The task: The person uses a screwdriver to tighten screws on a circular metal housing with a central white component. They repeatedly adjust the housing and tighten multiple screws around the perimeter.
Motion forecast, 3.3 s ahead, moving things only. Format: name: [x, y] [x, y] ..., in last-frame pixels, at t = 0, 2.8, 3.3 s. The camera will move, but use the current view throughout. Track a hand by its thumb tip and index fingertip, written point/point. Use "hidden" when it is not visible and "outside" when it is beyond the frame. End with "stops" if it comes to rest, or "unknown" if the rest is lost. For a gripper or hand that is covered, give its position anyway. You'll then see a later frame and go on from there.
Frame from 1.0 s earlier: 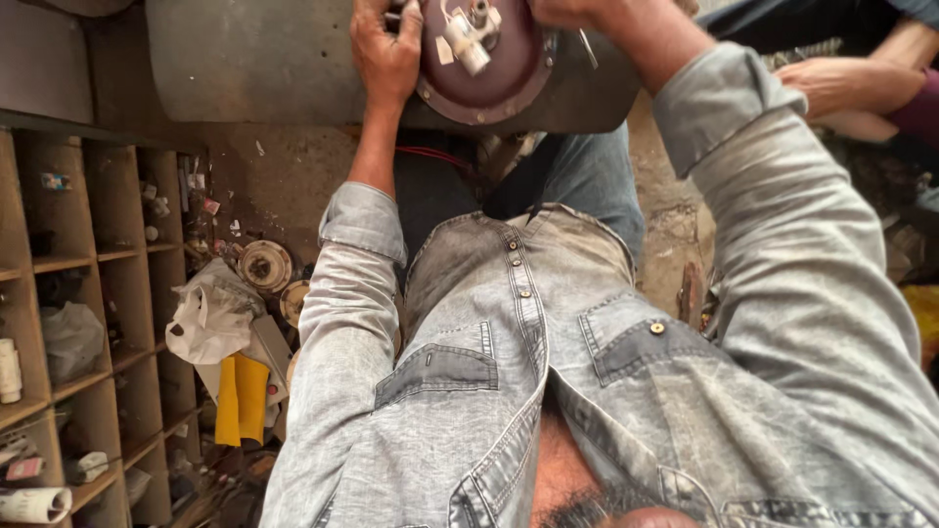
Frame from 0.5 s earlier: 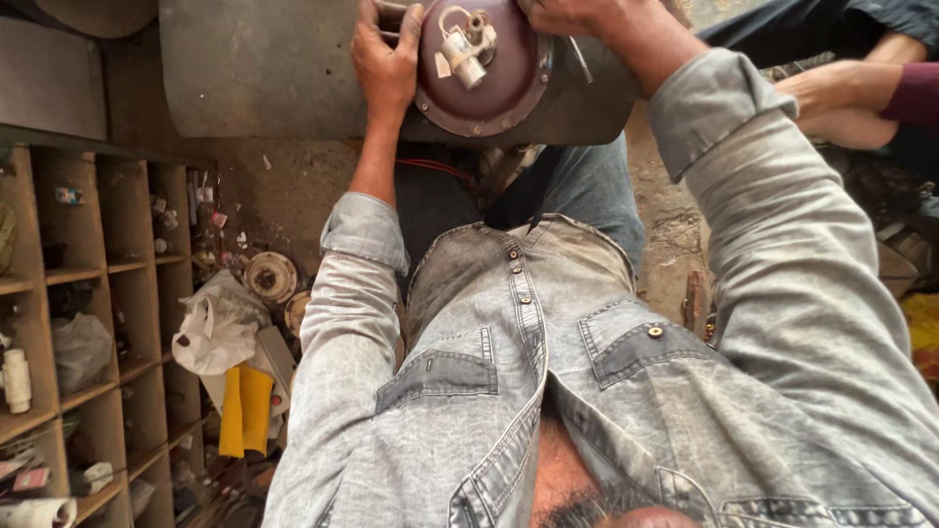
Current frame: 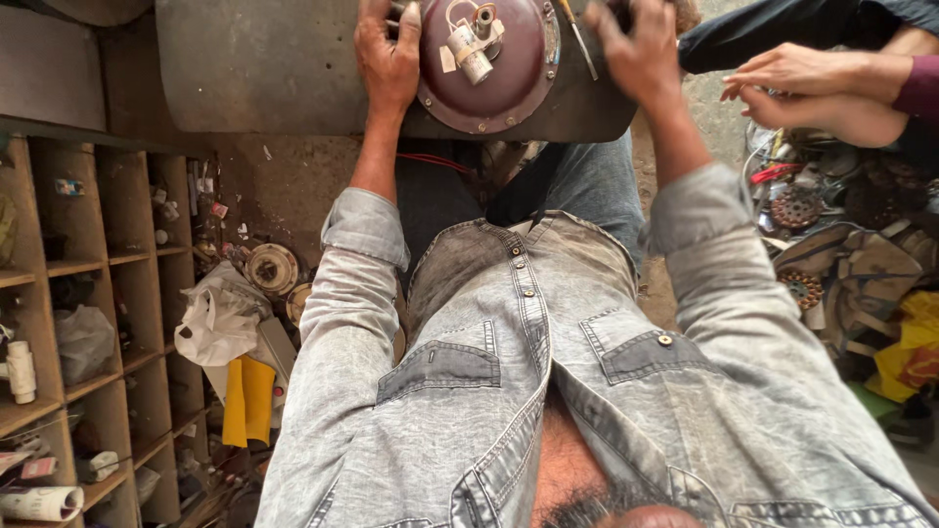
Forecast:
maroon round fan motor housing with white capacitor: [486, 60] [491, 81] [485, 81]
left hand: outside [429, 18]/[419, 17] [429, 17]/[415, 21]
right hand: [594, 9]/outside [440, 18]/[441, 18] [434, 22]/[422, 7]

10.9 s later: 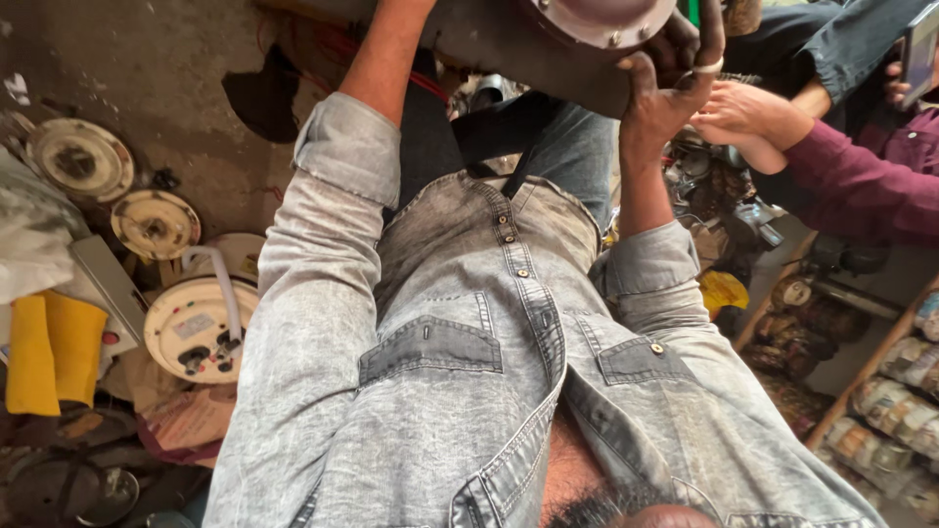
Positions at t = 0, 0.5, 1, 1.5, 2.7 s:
maroon round fan motor housing with white capacitor: [602, 9] outside outside outside outside
green-handled screwdriver with yellow shaft sleeve: [693, 10] [693, 10] [693, 10] [693, 10] outside
right hand: [628, 54]/[718, 4] [597, 22]/outside [555, 47]/[598, 3] [536, 37]/outside outside

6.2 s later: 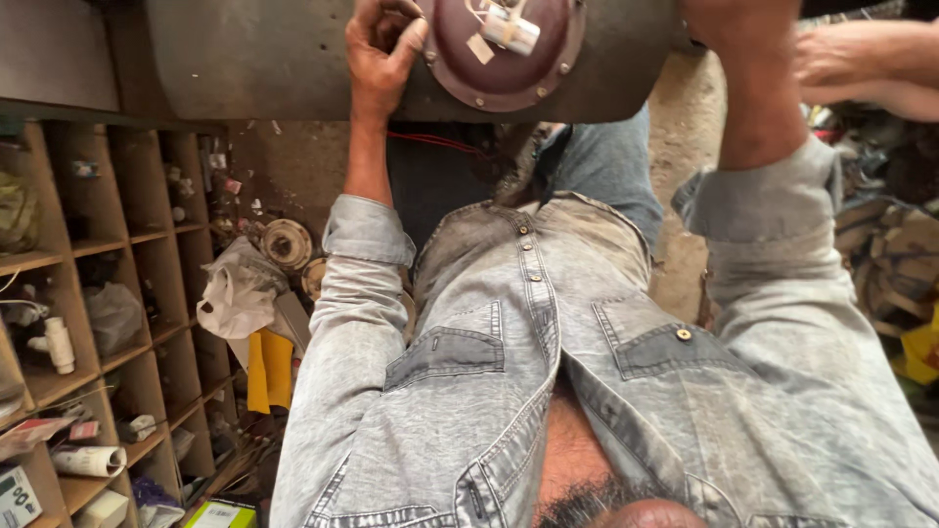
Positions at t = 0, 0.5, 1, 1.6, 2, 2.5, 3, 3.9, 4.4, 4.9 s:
maroon round fan motor housing with white capacitor: [502, 35] [503, 42] [508, 55] [518, 53] [519, 50] [497, 65] [491, 60] [497, 69] [508, 57] [518, 51]
green-handled screwdriver with yellow shaft sleeve: hidden hidden hidden [679, 60] [646, 14] [643, 68] [612, 76] [621, 87] [687, 50] [700, 191]
left hand: [428, 21]/[418, 3] [499, 60]/outside [496, 71]/outside [526, 98]/outside [533, 103]/outside [512, 126]/[491, 23] [500, 132]/[485, 20] [511, 129]/[489, 32] [510, 91]/outside [441, 28]/[433, 49]

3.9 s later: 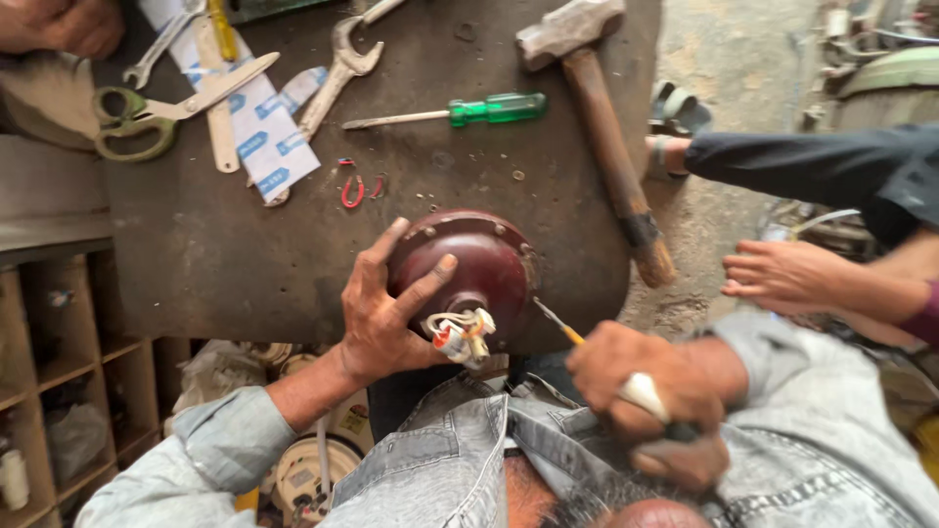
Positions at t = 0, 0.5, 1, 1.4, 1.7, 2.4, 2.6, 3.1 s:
maroon round fan motor housing with white capacitor: [462, 282] [478, 250] [494, 215] [479, 234] [500, 247] [498, 256] [499, 256] [486, 280]
green-handled screwdriver with yellow shaft sleeve: [575, 337] [646, 287] [666, 383] [604, 286] [663, 294] [590, 323] [588, 321] [560, 351]
left hand: [476, 330]/[453, 258] [480, 274]/[425, 198] [419, 193]/[412, 206] [451, 225]/[414, 206] [543, 235]/[439, 212] [541, 247]/[443, 234] [538, 250]/[445, 237] [496, 289]/[496, 253]
right hand: [651, 447]/[663, 417] [794, 351]/[743, 349] [716, 396]/[722, 400] [722, 371]/[682, 346] [715, 342]/[697, 319] [707, 436]/[668, 391] [709, 428]/[669, 388] [627, 462]/[618, 419]

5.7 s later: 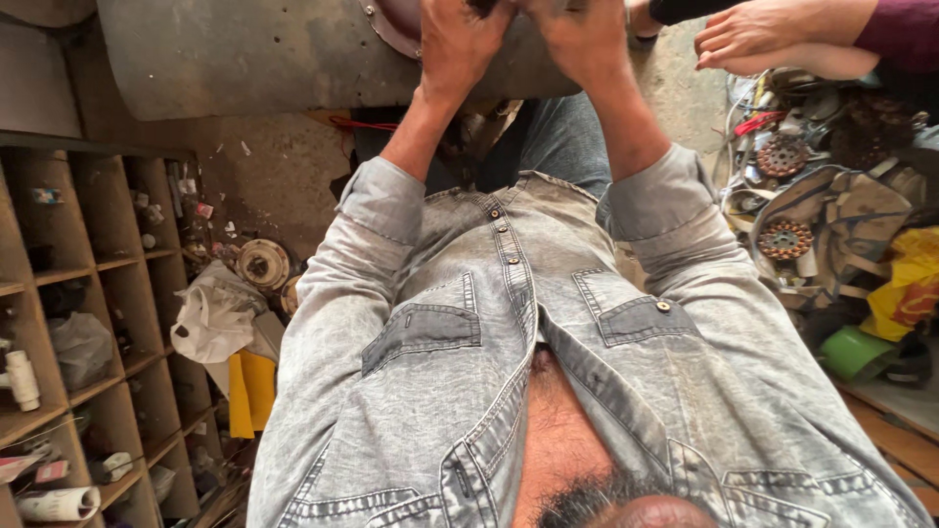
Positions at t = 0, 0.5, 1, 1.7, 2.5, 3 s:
maroon round fan motor housing with white capacitor: [418, 21] [431, 5] outside [249, 209] [264, 185] [194, 144]

